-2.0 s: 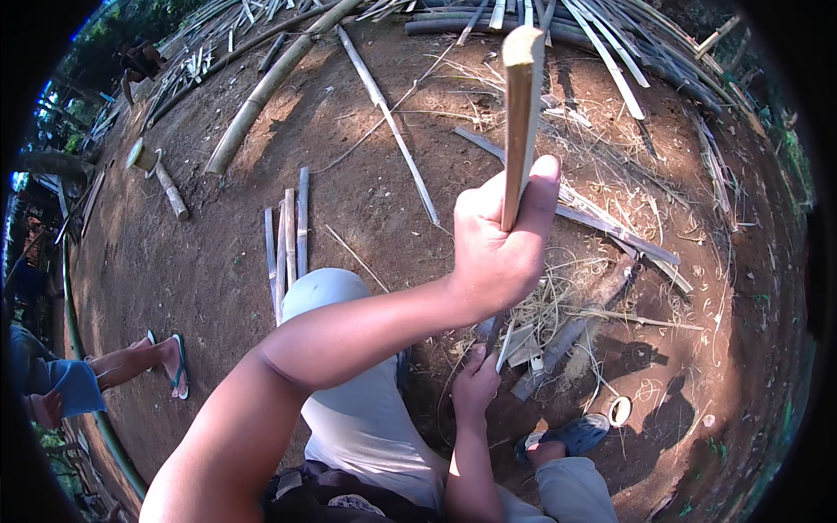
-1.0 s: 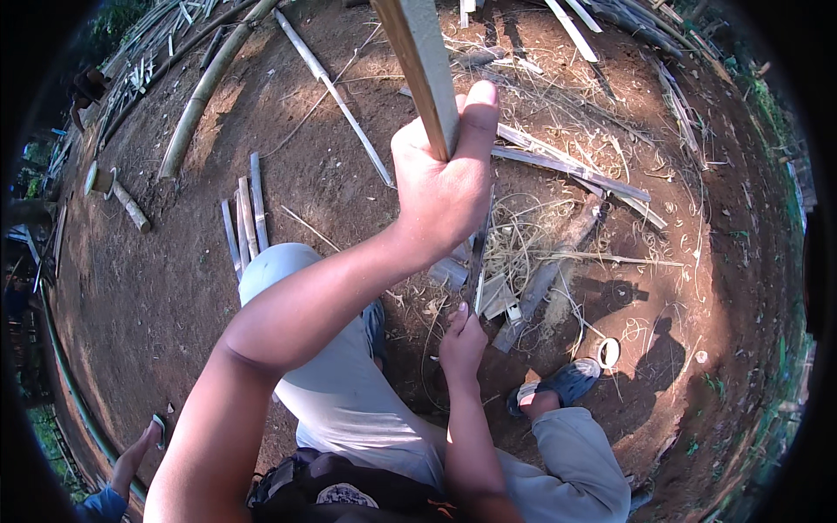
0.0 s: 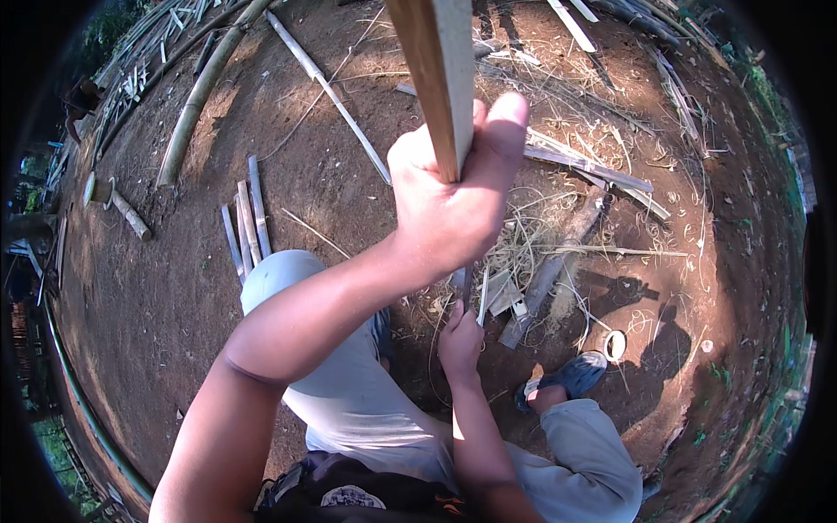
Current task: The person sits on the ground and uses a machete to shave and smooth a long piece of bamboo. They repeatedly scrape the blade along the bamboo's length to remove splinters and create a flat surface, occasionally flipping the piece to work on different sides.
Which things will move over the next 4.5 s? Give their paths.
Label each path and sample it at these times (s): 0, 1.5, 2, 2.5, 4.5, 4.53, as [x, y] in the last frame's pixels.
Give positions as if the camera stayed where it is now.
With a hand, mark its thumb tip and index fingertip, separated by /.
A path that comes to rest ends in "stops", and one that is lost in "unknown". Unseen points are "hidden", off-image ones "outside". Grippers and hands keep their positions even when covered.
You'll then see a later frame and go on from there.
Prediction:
flat split bamboo slat: [450, 137] [423, 129] [434, 153] [446, 136] [440, 176] [442, 177]
machete with curved wooden handle: [463, 282] [469, 283] [466, 280] [468, 281] [456, 261] [455, 257]
left hand: [520, 112]/[479, 171] [500, 107]/[467, 167] [523, 121]/[480, 177] [525, 119]/[483, 174] [292, 90]/[393, 111] [298, 90]/[398, 110]
right hand: [458, 306]/[455, 315] [458, 312]/[458, 321] [454, 312]/[451, 321] [455, 317]/[455, 325] [444, 299]/[442, 313] [443, 298]/[440, 311]

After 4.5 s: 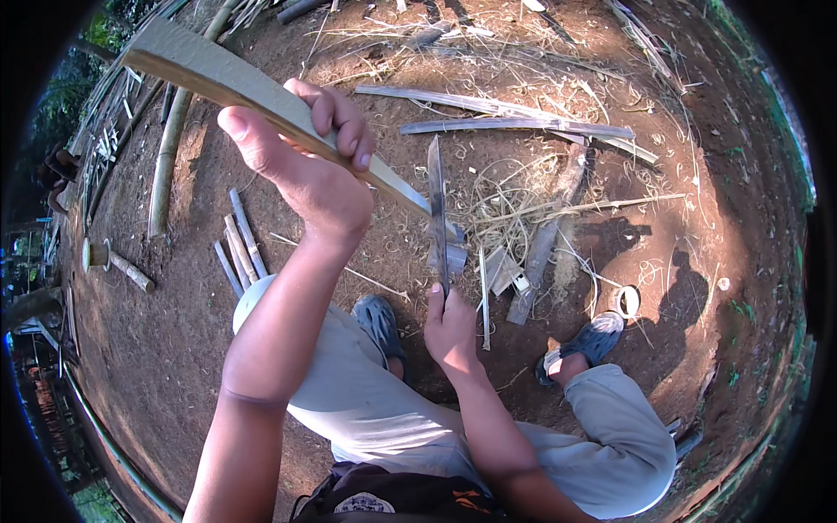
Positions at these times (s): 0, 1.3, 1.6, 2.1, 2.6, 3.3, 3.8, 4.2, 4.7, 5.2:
flat split bamboo slat: [375, 171] [356, 78] [332, 70] [380, 168] [389, 166] [386, 172] [370, 158] stops
machete with curved wooden handle: [441, 245] [465, 230] [464, 245] [450, 236] [457, 249] [451, 238] [446, 238] [447, 250] [450, 253] [454, 262]
left hand: [209, 133]/[323, 117] [358, 41]/[406, 98] [348, 41]/[393, 96] [299, 45]/[363, 95] [327, 30]/[381, 90] [329, 37]/[375, 95] [271, 20]/[356, 96] [295, 46]/[351, 92] [295, 31]/[341, 81] [287, 37]/[328, 79]
right hand: [436, 289]/[437, 302] [453, 281]/[451, 289] [456, 278]/[457, 295] [444, 285]/[444, 296] [450, 283]/[452, 294] [445, 287]/[448, 298] [440, 283]/[440, 295] [446, 289]/[450, 298] [450, 290]/[454, 299] [454, 297]/[460, 302]

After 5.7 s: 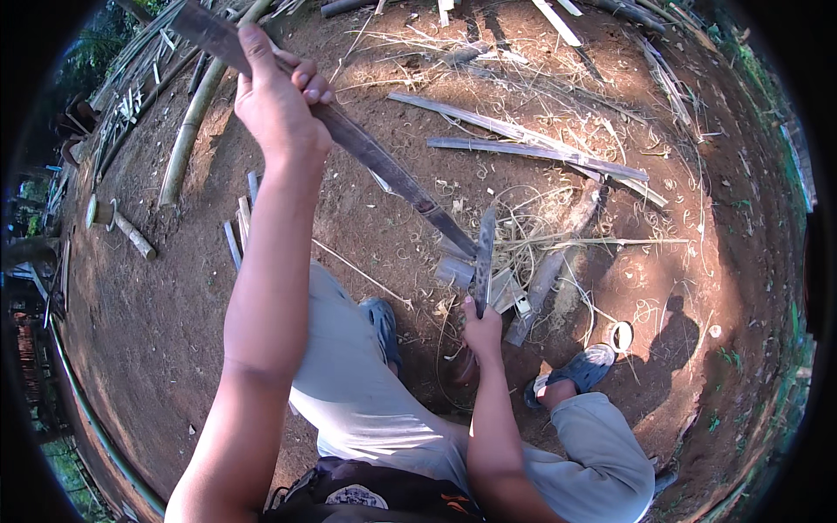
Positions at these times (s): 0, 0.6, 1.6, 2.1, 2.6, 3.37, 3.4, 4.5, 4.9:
flat split bamboo slat: [369, 153] [445, 180] [688, 239] [618, 225] [574, 179] [560, 155] [565, 153] [566, 182] [562, 152]
machete with curved wooden handle: [483, 277] [604, 303] hidden [754, 235] [664, 151] [543, 179] [553, 179] [520, 240] [563, 227]
left hand: [247, 34]/[284, 69] [252, 86]/[286, 96] [541, 275]/[534, 203] [511, 273]/[497, 261] [522, 260]/[509, 271] [515, 250]/[497, 251] [516, 255]/[498, 255] [542, 275]/[531, 267] [537, 263]/[532, 252]
right hand: [468, 299]/[466, 311] [589, 284]/[580, 283] unknown

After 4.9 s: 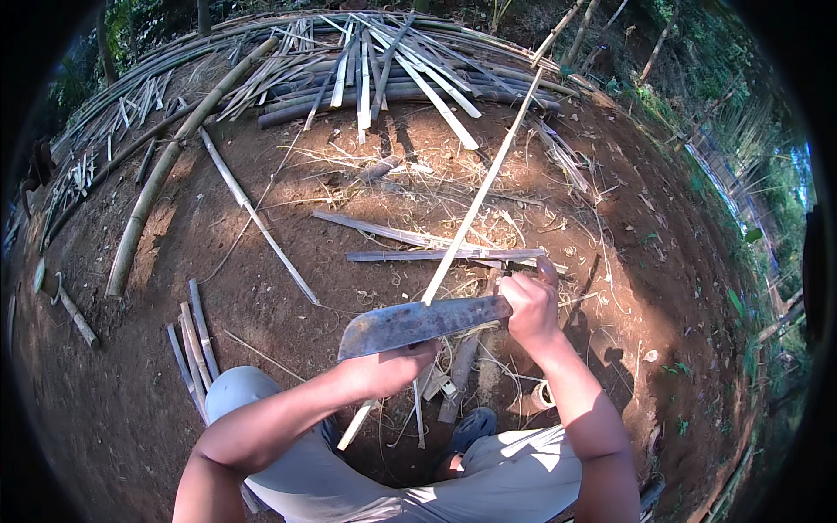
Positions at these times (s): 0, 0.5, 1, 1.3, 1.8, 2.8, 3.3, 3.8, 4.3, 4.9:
flat split bamboo slat: [447, 259] [458, 261] [504, 335] [431, 242] [453, 278] [494, 223] [511, 249] [484, 256] [478, 253] [464, 263]
machete with curved wooden handle: [460, 314] [420, 335] [577, 218] [575, 217] [494, 240] [518, 218] [548, 230] [438, 305] [424, 321] [415, 316]
left hand: [440, 343]/[435, 336] [464, 349]/[458, 355] [471, 410]/[453, 403] [455, 309]/[437, 319] [449, 300]/[458, 332] [456, 285]/[439, 265] [469, 327]/[468, 351] [466, 330]/[457, 351] [473, 341]/[460, 346] [457, 325]/[451, 347]
right hand: [503, 294]/[505, 298] [486, 327]/[486, 324] [566, 256]/[563, 261] [568, 260]/[578, 274] [470, 258]/[474, 276] [481, 246]/[488, 262] [509, 261]/[513, 280] [485, 316]/[495, 307] [479, 308]/[482, 314] [480, 318]/[477, 321]

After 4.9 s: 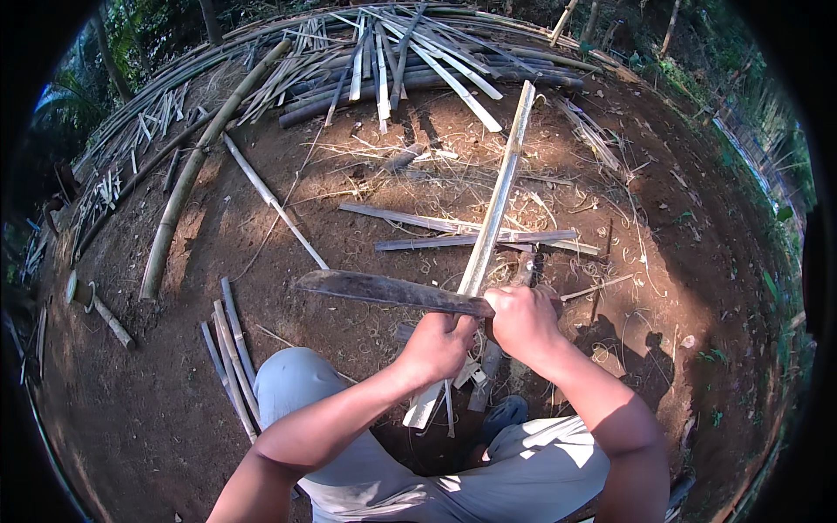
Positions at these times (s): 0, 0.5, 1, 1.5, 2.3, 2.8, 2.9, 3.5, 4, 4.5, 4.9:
flat split bamboo slat: [485, 245] [501, 271] [511, 268] [478, 231] [474, 235] [463, 223] [474, 221] [510, 261] [530, 273] [544, 292] [538, 295]
machete with curved wooden handle: [438, 301] [535, 219] [592, 213] [449, 298] [452, 297] [449, 297] [454, 299] [564, 228] [626, 224] [637, 221] [664, 256]
left hand: [479, 309]/[474, 332] [488, 336]/[471, 353] [474, 344]/[457, 367] [465, 319]/[453, 339] [462, 314]/[453, 315] [453, 310]/[444, 304] [452, 318]/[441, 305] [449, 368]/[435, 342] [449, 380]/[443, 353] [448, 402]/[444, 376] [441, 403]/[435, 382]
right hand: [505, 301]/[502, 305] [565, 255]/[567, 257] [591, 255]/[592, 258] [505, 292]/[502, 294] [505, 294]/[505, 291] [504, 296]/[504, 294] [513, 287]/[512, 286] [580, 269]/[581, 271] [608, 260]/[609, 260] [622, 260]/[623, 266] [641, 281]/[639, 287]

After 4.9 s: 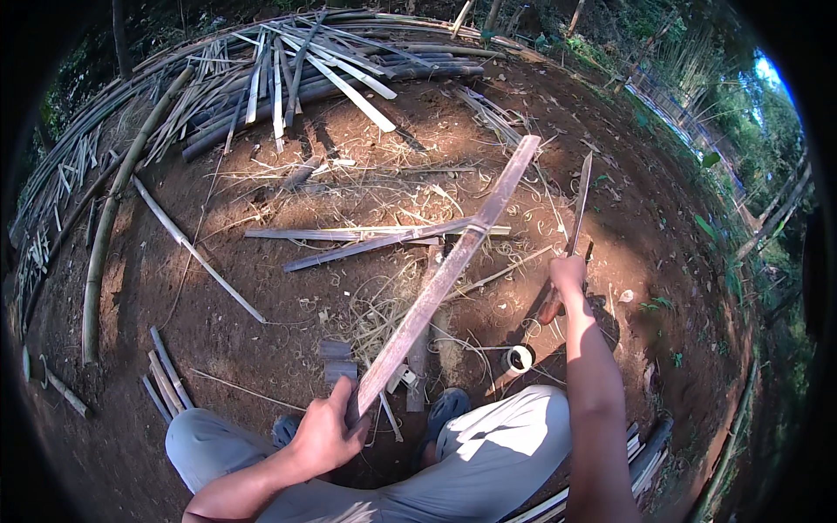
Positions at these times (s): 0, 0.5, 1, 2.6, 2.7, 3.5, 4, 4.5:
flat split bamboo slat: [437, 290] [419, 274] [415, 290] [390, 294] [387, 292] [393, 286] [454, 242] [422, 216]
machete with curved wooden handle: [577, 225] [505, 213] [481, 212] [459, 229] [432, 236] [452, 227] [521, 204] [454, 193]
left hand: [363, 414]/[352, 395] [375, 380]/[353, 366] [392, 367]/[387, 388] [353, 367]/[341, 355] [351, 367]/[339, 355] [337, 345]/[334, 321] [285, 415]/[249, 412] [251, 519]/[250, 476]
right hand: [557, 254]/[556, 260] [477, 223]/[487, 243] [447, 231]/[462, 246] [479, 258]/[480, 260] [469, 265]/[470, 266] [435, 261]/[456, 280] [465, 225]/[481, 248] [405, 228]/[430, 258]

